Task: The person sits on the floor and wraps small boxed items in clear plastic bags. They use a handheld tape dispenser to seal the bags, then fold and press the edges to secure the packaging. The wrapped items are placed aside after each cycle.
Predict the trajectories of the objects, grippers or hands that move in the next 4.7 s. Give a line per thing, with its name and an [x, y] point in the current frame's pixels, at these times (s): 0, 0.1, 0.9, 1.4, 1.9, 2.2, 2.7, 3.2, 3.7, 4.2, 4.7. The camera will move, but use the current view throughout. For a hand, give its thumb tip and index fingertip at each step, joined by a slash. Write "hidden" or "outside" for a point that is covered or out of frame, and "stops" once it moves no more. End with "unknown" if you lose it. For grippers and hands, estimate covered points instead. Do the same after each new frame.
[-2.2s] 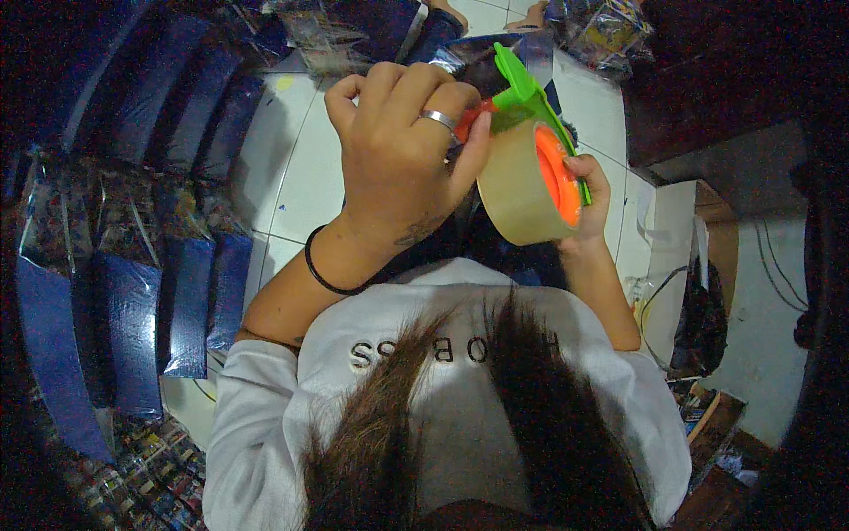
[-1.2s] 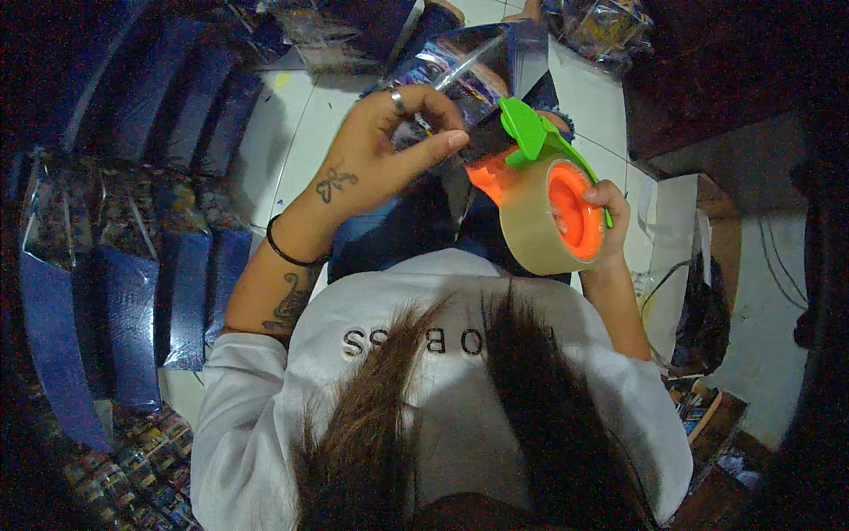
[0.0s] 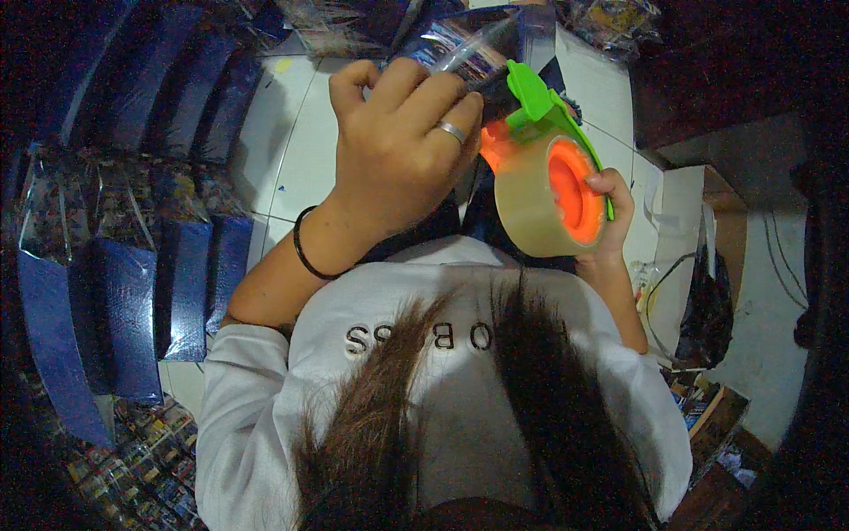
green and orange tape dispenser: [545, 165] [547, 164] [550, 171] [564, 187] [557, 217] [590, 181] [628, 183] [618, 188] [593, 171] stops
bagged toy truck with red, white and blue print: [475, 53] [475, 53] [475, 53] [475, 53] [475, 53] [475, 53] [475, 53] [475, 53] [448, 61] [429, 43] [431, 56]
left hand: [468, 124]/[472, 105] [469, 123]/[474, 102] [480, 126]/[476, 93] [482, 152]/[484, 189] [469, 171]/[462, 202] [365, 125]/[381, 116] [256, 166]/[244, 134] [292, 178]/[280, 158] [446, 88]/[437, 68] [420, 36]/[412, 30] [431, 39]/[438, 51]
right hand: [590, 171]/[543, 153] [592, 170]/[546, 155] [602, 183]/[551, 142] [609, 248]/[611, 186] [591, 249]/[577, 204] [608, 211]/[603, 179] [643, 204]/[651, 168] [633, 193]/[627, 189] [581, 75]/[603, 30] [446, 41]/[439, 26] [459, 48]/[450, 29]

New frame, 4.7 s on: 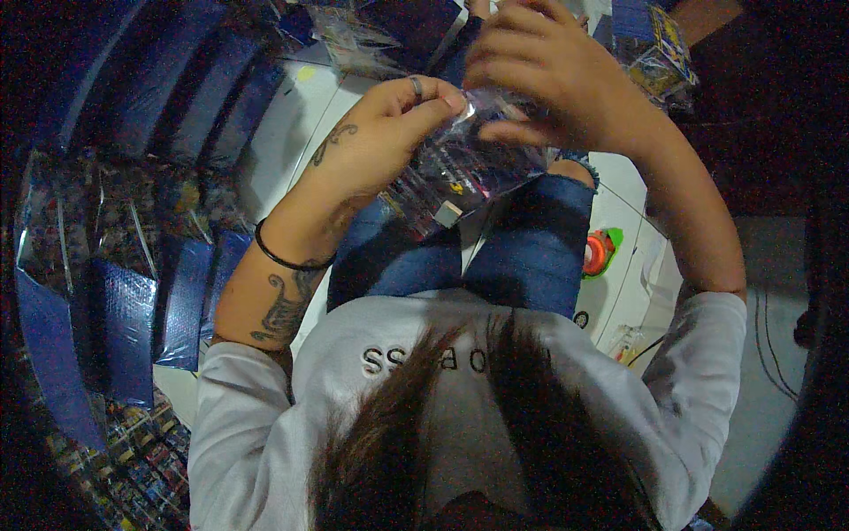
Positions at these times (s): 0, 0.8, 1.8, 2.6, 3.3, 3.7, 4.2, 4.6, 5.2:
bagged toy truck with red, white and blue print: [464, 162] [476, 158] [485, 170] [494, 155] [468, 167] [487, 166] [483, 159] [493, 157] [483, 154]
left hand: [460, 101]/[466, 111] [475, 119]/[469, 112] [466, 165]/[452, 153] [474, 158]/[466, 151] [402, 201]/[387, 178] [479, 155]/[464, 146] [473, 142]/[464, 141] [474, 166]/[464, 156] [437, 195]/[430, 189]
right hand: [489, 115]/[483, 91] [517, 131]/[507, 118] [486, 155]/[489, 139] [548, 115]/[536, 102] [508, 155]/[507, 142] [501, 145]/[508, 139] [520, 157]/[498, 136] [532, 140]/[523, 124] [524, 150]/[507, 131]

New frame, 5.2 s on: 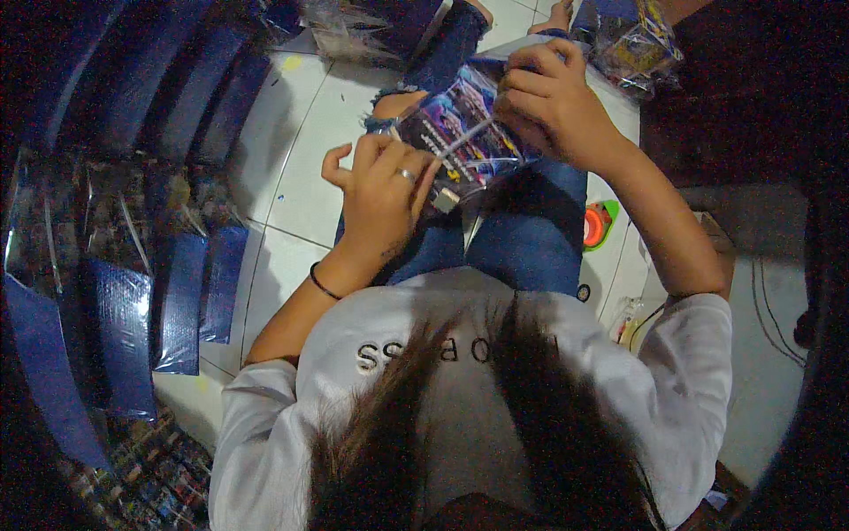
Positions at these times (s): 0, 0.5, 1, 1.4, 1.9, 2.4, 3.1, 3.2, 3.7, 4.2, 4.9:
green and orange tape dispenser: [598, 224] [598, 224] [598, 224] [598, 224] [645, 197] [415, 92] [483, 239] [509, 266] [479, 228] [592, 203] hidden
bagged toy truck with red, white and blue print: [475, 130] [472, 119] [489, 110] [484, 113] [489, 117] [502, 109] [505, 104] [497, 101] [467, 84] [465, 92] [518, 94]
left hand: [434, 168]/[427, 162] [419, 177]/[412, 169] [464, 167]/[456, 134] [458, 203]/[457, 142] [460, 210]/[466, 155] [457, 206]/[463, 151] [455, 202]/[462, 155] [454, 196]/[455, 141] [444, 174]/[426, 116] [457, 198]/[472, 172] unknown
right hand: [518, 121]/[500, 102] [486, 188]/[448, 155] [475, 188]/[449, 155] [617, 208]/[661, 210] [662, 190]/[653, 178] [409, 57]/[414, 26] [528, 263]/[528, 217] [535, 293]/[539, 251] [493, 254]/[492, 217] [590, 200]/[620, 204] [635, 121]/[593, 95]

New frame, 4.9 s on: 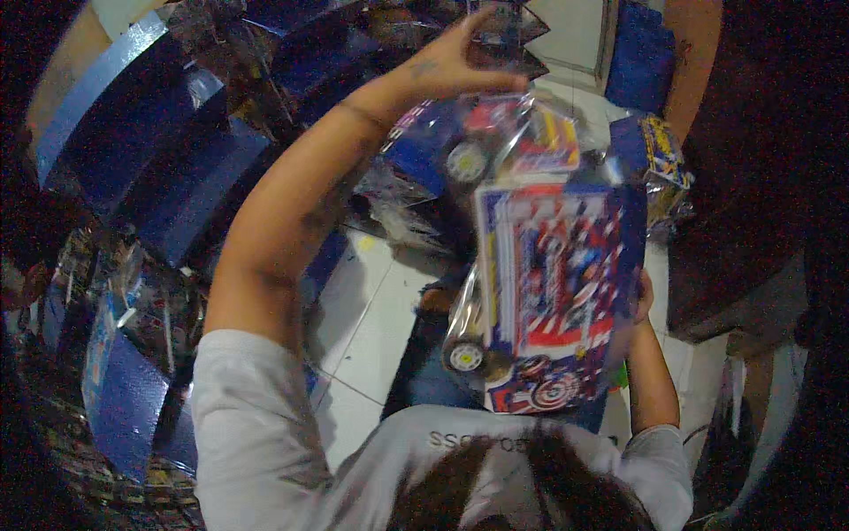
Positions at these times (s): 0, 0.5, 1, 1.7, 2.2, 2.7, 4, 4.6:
bagged toy truck with red, white and blue print: [547, 272] [424, 86] [344, 101] stops
bagged yellow and blue Sonic toy truck: [655, 166] [655, 166] [655, 166] [676, 158] [575, 373] [485, 363] [609, 288] [500, 285]
left hand: [503, 80]/[491, 8] [300, 99]/[323, 73] [295, 154]/[268, 139] [450, 321]/[417, 269] [441, 278]/[482, 280] [359, 371]/[352, 270] [450, 290]/[396, 208] [405, 231]/[427, 251]
right hand: [639, 280]/[601, 267] [530, 64]/[489, 65] [579, 137]/[569, 141] [721, 70]/[718, 87] unknown

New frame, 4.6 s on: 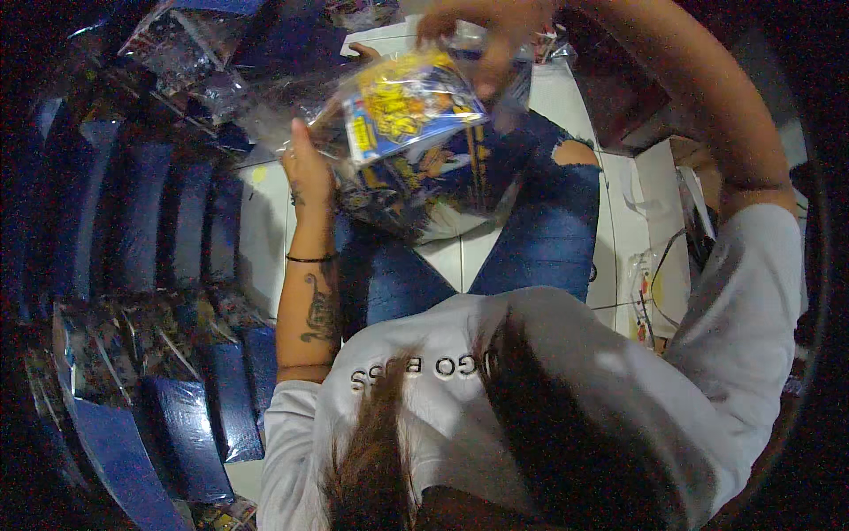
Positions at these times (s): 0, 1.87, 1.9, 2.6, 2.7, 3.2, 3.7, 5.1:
green and orange tape dispenser: [588, 184] [588, 184] [588, 184] [588, 184] [588, 184] [588, 184] [588, 184] [462, 25]
bagged yellow and blue Sonic toy truck: [418, 139] [461, 133] [465, 132] [465, 136] [467, 139] [464, 142] [493, 127] [444, 140]
left hand: [294, 117]/[326, 131] [327, 133]/[356, 126] [338, 134]/[368, 124] [354, 169]/[358, 133] [360, 175]/[359, 133] [551, 246]/[536, 172] [544, 173]/[473, 87] [501, 199]/[499, 153]
right hand: [462, 86]/[453, 70] [562, 50]/[557, 33] [582, 37]/[578, 23] [581, 36]/[571, 17] [601, 20]/[603, 5] [467, 34]/[469, 23] [536, 97]/[499, 82] outside

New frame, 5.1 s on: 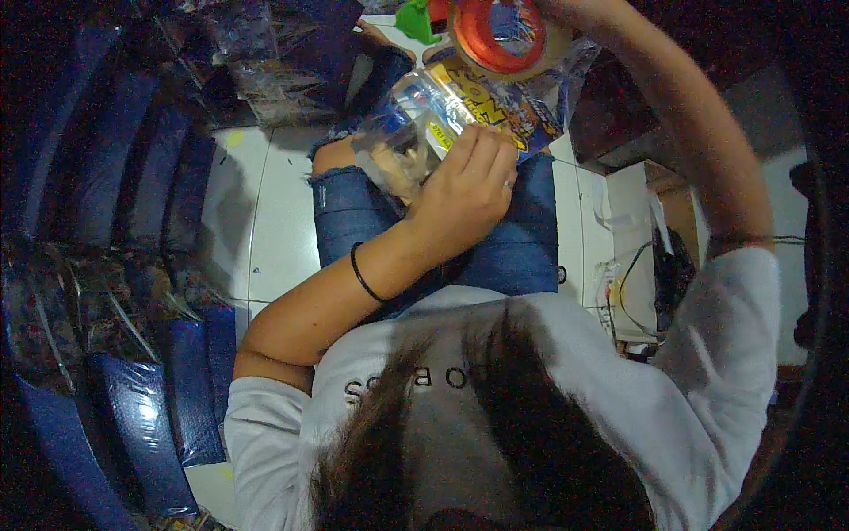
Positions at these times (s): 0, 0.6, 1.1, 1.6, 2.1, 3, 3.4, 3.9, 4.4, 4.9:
green and orange tape dispenser: [488, 31] [456, 18] [583, 56] [542, 127] [540, 145] [547, 152] [540, 152] [539, 170] [555, 169] [556, 201]
bagged yellow and blue Sonic toy truck: [458, 122] [461, 118] [457, 100] [462, 120] [462, 120] [462, 120] [462, 120] [462, 120] [462, 120] [455, 110]
left hand: [501, 181]/[507, 139] [505, 179]/[506, 146] [505, 168]/[511, 132] [454, 81]/[480, 39] [482, 95]/[495, 75] [535, 106]/[510, 68] [479, 100]/[455, 97] [511, 99]/[483, 102] [513, 122]/[482, 107] [515, 194]/[532, 147]
right hand: outside outside [641, 39]/[612, 39] [595, 113]/[536, 102] [592, 136]/[544, 125] [590, 149]/[537, 130] [596, 152]/[550, 137] [591, 181]/[541, 156] [603, 182]/[564, 153] [569, 200]/[555, 193]

